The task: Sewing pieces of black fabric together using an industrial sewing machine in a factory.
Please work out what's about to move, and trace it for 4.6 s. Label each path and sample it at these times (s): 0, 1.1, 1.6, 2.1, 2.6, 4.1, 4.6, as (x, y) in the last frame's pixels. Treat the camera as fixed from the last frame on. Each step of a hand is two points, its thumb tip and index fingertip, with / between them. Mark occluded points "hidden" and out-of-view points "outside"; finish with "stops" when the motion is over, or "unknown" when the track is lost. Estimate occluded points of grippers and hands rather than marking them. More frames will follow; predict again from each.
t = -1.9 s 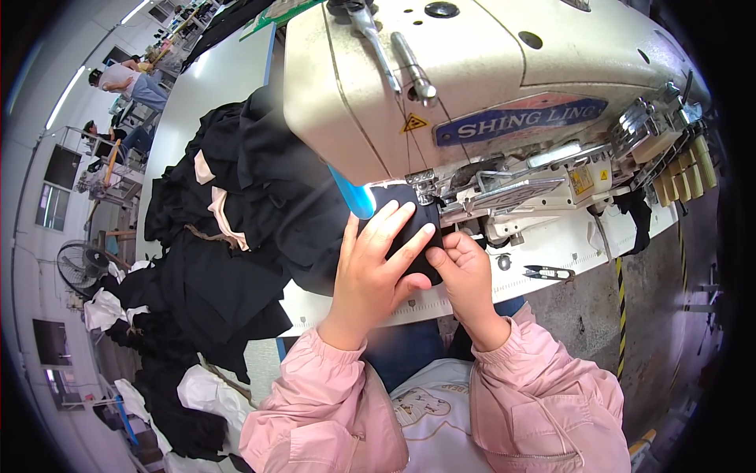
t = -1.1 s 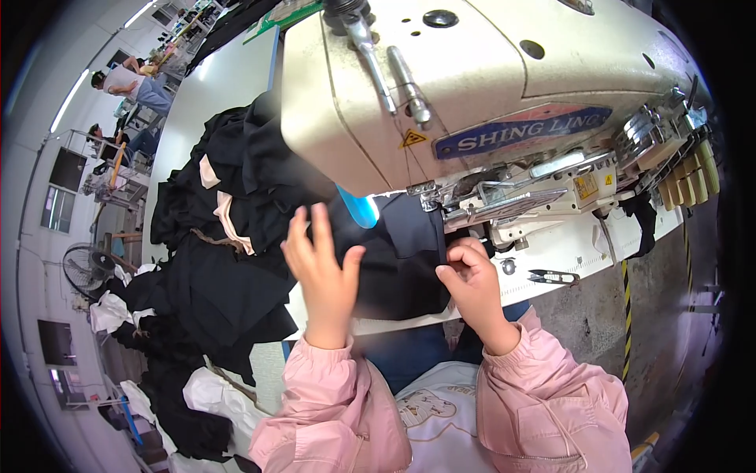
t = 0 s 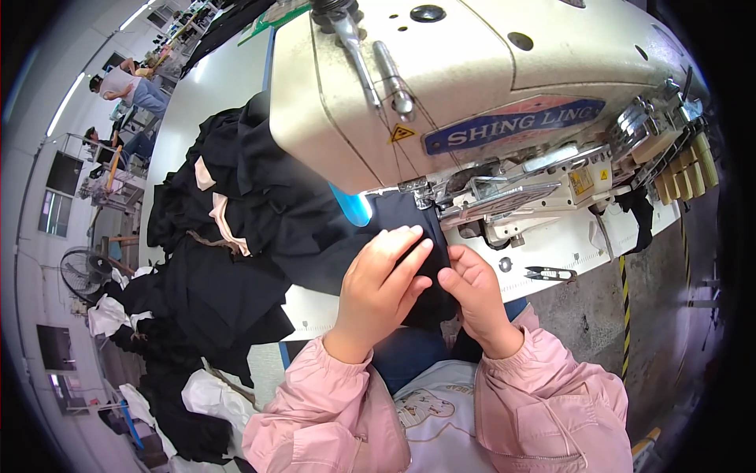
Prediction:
black fabric garment piece: (352, 251) (345, 244) (342, 245) stops
left hand: (429, 278)/(426, 244) (448, 287)/(433, 233) (447, 285)/(431, 230) (450, 284)/(429, 226) (452, 286)/(430, 223) (451, 292)/(430, 231) unknown
right hand: (438, 271)/(431, 252) (435, 257)/(433, 257) (433, 253)/(427, 249) (433, 248)/(427, 247) (429, 253)/(425, 237) (434, 248)/(431, 244) (433, 255)/(428, 244)

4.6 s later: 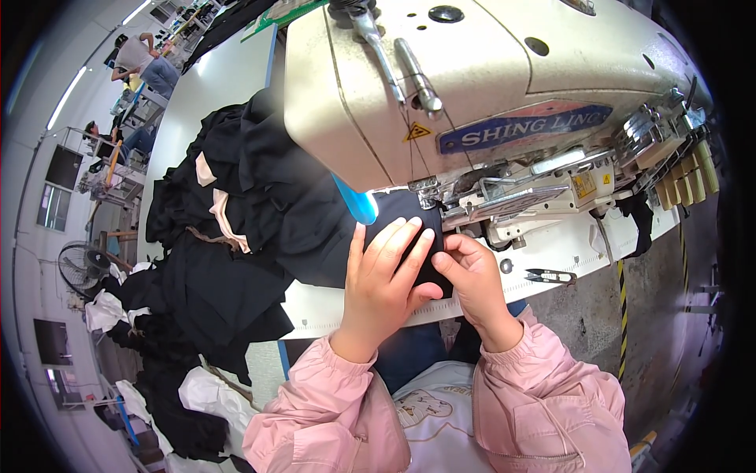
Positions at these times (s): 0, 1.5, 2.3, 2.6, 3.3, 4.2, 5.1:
black fabric garment piece: (340, 240) (337, 236) (338, 234) (337, 233) (338, 234) (372, 250) (373, 237)
right hand: (436, 255)/(430, 245) (437, 251)/(432, 247) (436, 254)/(430, 261) (437, 253)/(433, 262) (434, 249)/(432, 246) (441, 260)/(432, 258) (442, 261)/(438, 261)

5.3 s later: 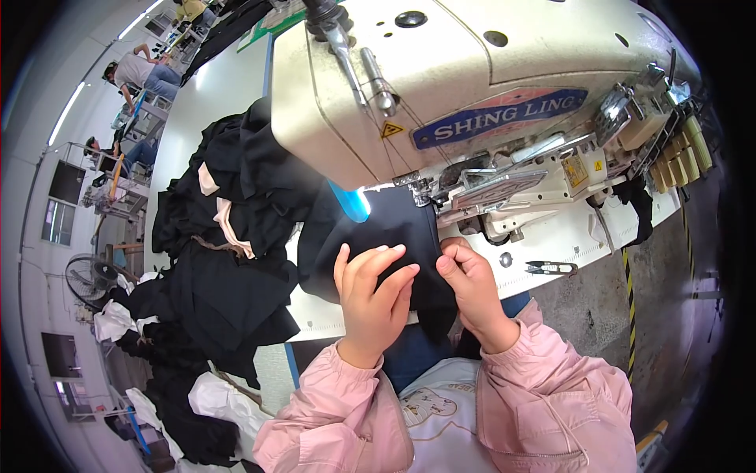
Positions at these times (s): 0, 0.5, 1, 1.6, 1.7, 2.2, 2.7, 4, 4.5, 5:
black fabric garment piece: (371, 234) (343, 239) (339, 239) (338, 234) (336, 234) (334, 232) (331, 228) stops
left hand: (408, 278)/(413, 266) (435, 280)/(422, 227) (445, 285)/(430, 227) (441, 285)/(424, 227) (440, 286)/(425, 228) (446, 286)/(428, 228) (443, 280)/(424, 224) (438, 277)/(423, 219) (419, 275)/(412, 217) (445, 280)/(428, 220)
right hand: (439, 256)/(438, 260) (437, 263)/(433, 241) (435, 265)/(439, 260) (434, 242)/(427, 243) (434, 241)/(426, 245) (434, 242)/(426, 250) (434, 235)/(427, 248) (431, 238)/(419, 233) (434, 240)/(425, 242) (432, 238)/(421, 236)

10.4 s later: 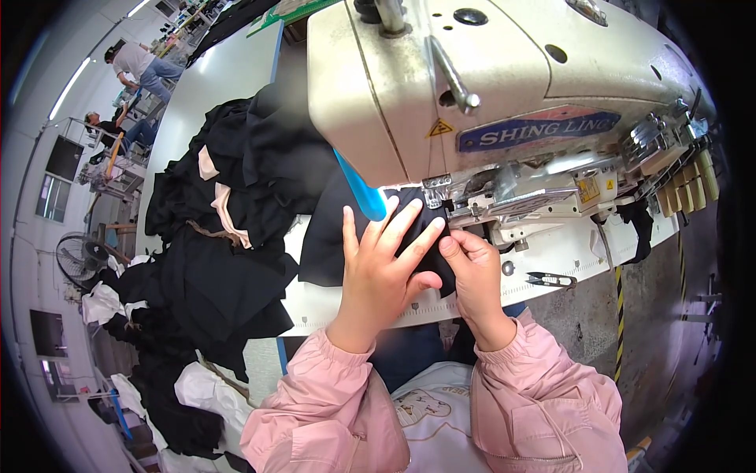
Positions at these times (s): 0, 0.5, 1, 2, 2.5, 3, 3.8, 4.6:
left hand: (450, 282)/(437, 223) (405, 230)/(415, 197) (445, 270)/(436, 231) (454, 282)/(439, 229) (452, 285)/(435, 232) (444, 278)/(433, 230) (453, 281)/(438, 225) (438, 266)/(441, 234)
right hand: (440, 240)/(433, 235) (434, 245)/(426, 240) (443, 248)/(436, 248) (443, 239)/(432, 237) (443, 238)/(432, 238) (446, 247)/(438, 239) (441, 241)/(432, 244) (458, 255)/(446, 276)

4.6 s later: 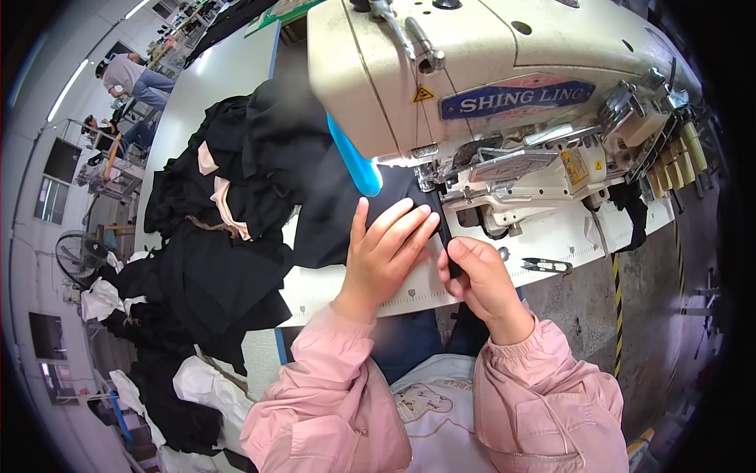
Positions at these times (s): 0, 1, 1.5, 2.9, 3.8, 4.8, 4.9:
black fabric garment piece: (334, 199) (335, 198) (324, 200) (326, 200) (320, 195) stops
left hand: (434, 252)/(436, 220) (426, 227)/(432, 203) (405, 197)/(422, 184) (417, 232)/(433, 214) (402, 219)/(414, 202) (418, 224)/(406, 183) (404, 209)/(395, 177)
right hand: (452, 240)/(441, 261) (452, 239)/(445, 231) (460, 187)/(454, 179) (451, 240)/(440, 233) (448, 224)/(437, 216) stops

